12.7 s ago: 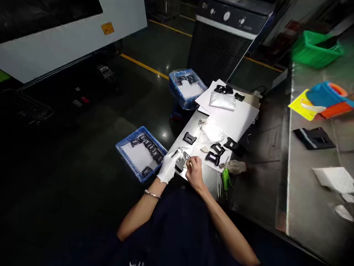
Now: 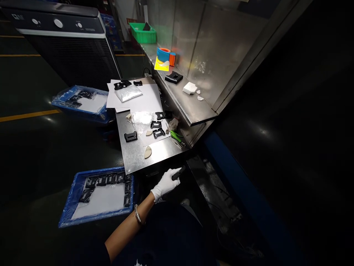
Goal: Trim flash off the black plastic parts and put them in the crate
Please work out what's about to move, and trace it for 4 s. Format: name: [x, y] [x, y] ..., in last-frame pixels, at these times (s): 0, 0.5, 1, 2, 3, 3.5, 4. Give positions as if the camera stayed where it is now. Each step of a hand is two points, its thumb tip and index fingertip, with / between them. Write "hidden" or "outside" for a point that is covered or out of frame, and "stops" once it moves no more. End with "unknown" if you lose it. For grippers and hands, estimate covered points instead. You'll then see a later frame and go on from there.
black plastic part: [178, 174] [177, 175] [154, 162] [135, 139] [133, 139] [136, 138] [133, 136]
thin trimming knife: [176, 143] [176, 143] [176, 143] [171, 145] [148, 142] [153, 134] [146, 126]
left hand: [178, 182]/[183, 169] [179, 179]/[179, 171] [159, 163]/[158, 159] [137, 141]/[140, 145] [137, 144]/[138, 146] [138, 147]/[140, 147] [134, 142]/[135, 145]

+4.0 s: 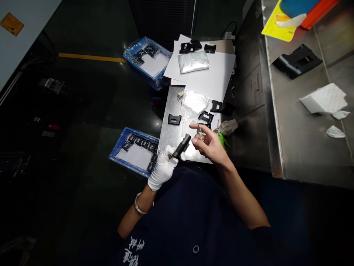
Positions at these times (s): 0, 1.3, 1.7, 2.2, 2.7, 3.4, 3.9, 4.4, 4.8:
black plastic part: [181, 146] hidden [173, 146] [175, 148] [178, 152] [171, 150] [170, 150] [172, 152] [174, 153]
thin trimming knife: [201, 134] [190, 144] [191, 157] [190, 152] [193, 143] [194, 152] [185, 162] [187, 164] [188, 157]
right hand: [192, 139]/[190, 128] [188, 148]/[186, 145] [187, 155]/[196, 164] [184, 149]/[196, 159] [184, 141]/[197, 150] [187, 151]/[198, 161] [184, 165]/[183, 164] [177, 163]/[186, 165] [180, 156]/[190, 160]

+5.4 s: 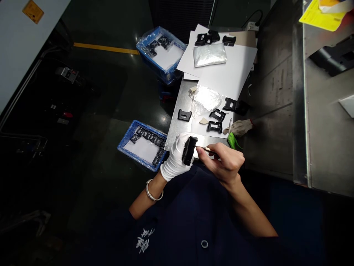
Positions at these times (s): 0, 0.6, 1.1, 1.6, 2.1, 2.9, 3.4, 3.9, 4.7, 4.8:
black plastic part: [190, 151] [192, 151] [193, 151] [201, 151] [201, 156] [195, 139] [200, 148] [197, 145] [199, 149] [201, 151]
thin trimming knife: [207, 150] [210, 147] [213, 147] [214, 146] [214, 144] [218, 153] [223, 153] [217, 155] [227, 155] [230, 155]
left hand: [197, 151]/[195, 137] [195, 152]/[197, 138] [194, 154]/[198, 139] [201, 155]/[205, 139] [207, 154]/[208, 142] [199, 146]/[194, 131] [194, 150]/[192, 135] [202, 150]/[195, 140] [204, 156]/[199, 144] [203, 160]/[199, 148]
right hand: [198, 148]/[207, 154] [202, 144]/[211, 151] [204, 143]/[212, 152] [201, 147]/[202, 138] [203, 137]/[201, 136] [209, 147]/[210, 142] [213, 150]/[213, 144] [207, 150]/[209, 146] [215, 159]/[213, 152] [218, 159]/[215, 152]

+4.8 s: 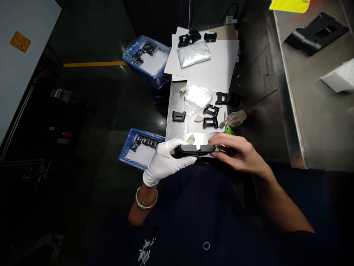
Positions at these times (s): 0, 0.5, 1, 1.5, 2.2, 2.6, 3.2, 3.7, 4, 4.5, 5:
black plastic part: [195, 150] [190, 147] stops
thin trimming knife: [222, 149] [210, 142] [209, 145] [208, 146] [208, 146] [207, 146] [207, 147] [206, 147] [205, 146] [204, 146] [206, 149]
left hand: [197, 158]/[192, 147] [198, 151]/[193, 144] [198, 150]/[196, 145] [197, 150]/[195, 145] [197, 150]/[194, 146] [197, 149]/[196, 146] [196, 149]/[192, 144] [194, 148]/[191, 142] stops
right hand: [212, 155]/[208, 149] [212, 148]/[205, 140] [204, 148]/[205, 141] [203, 148]/[205, 144] [203, 149]/[203, 144] [201, 147]/[205, 144] [201, 148]/[205, 145] [199, 148]/[204, 145] [199, 148]/[204, 145] [198, 150]/[202, 147] [195, 150]/[193, 144]

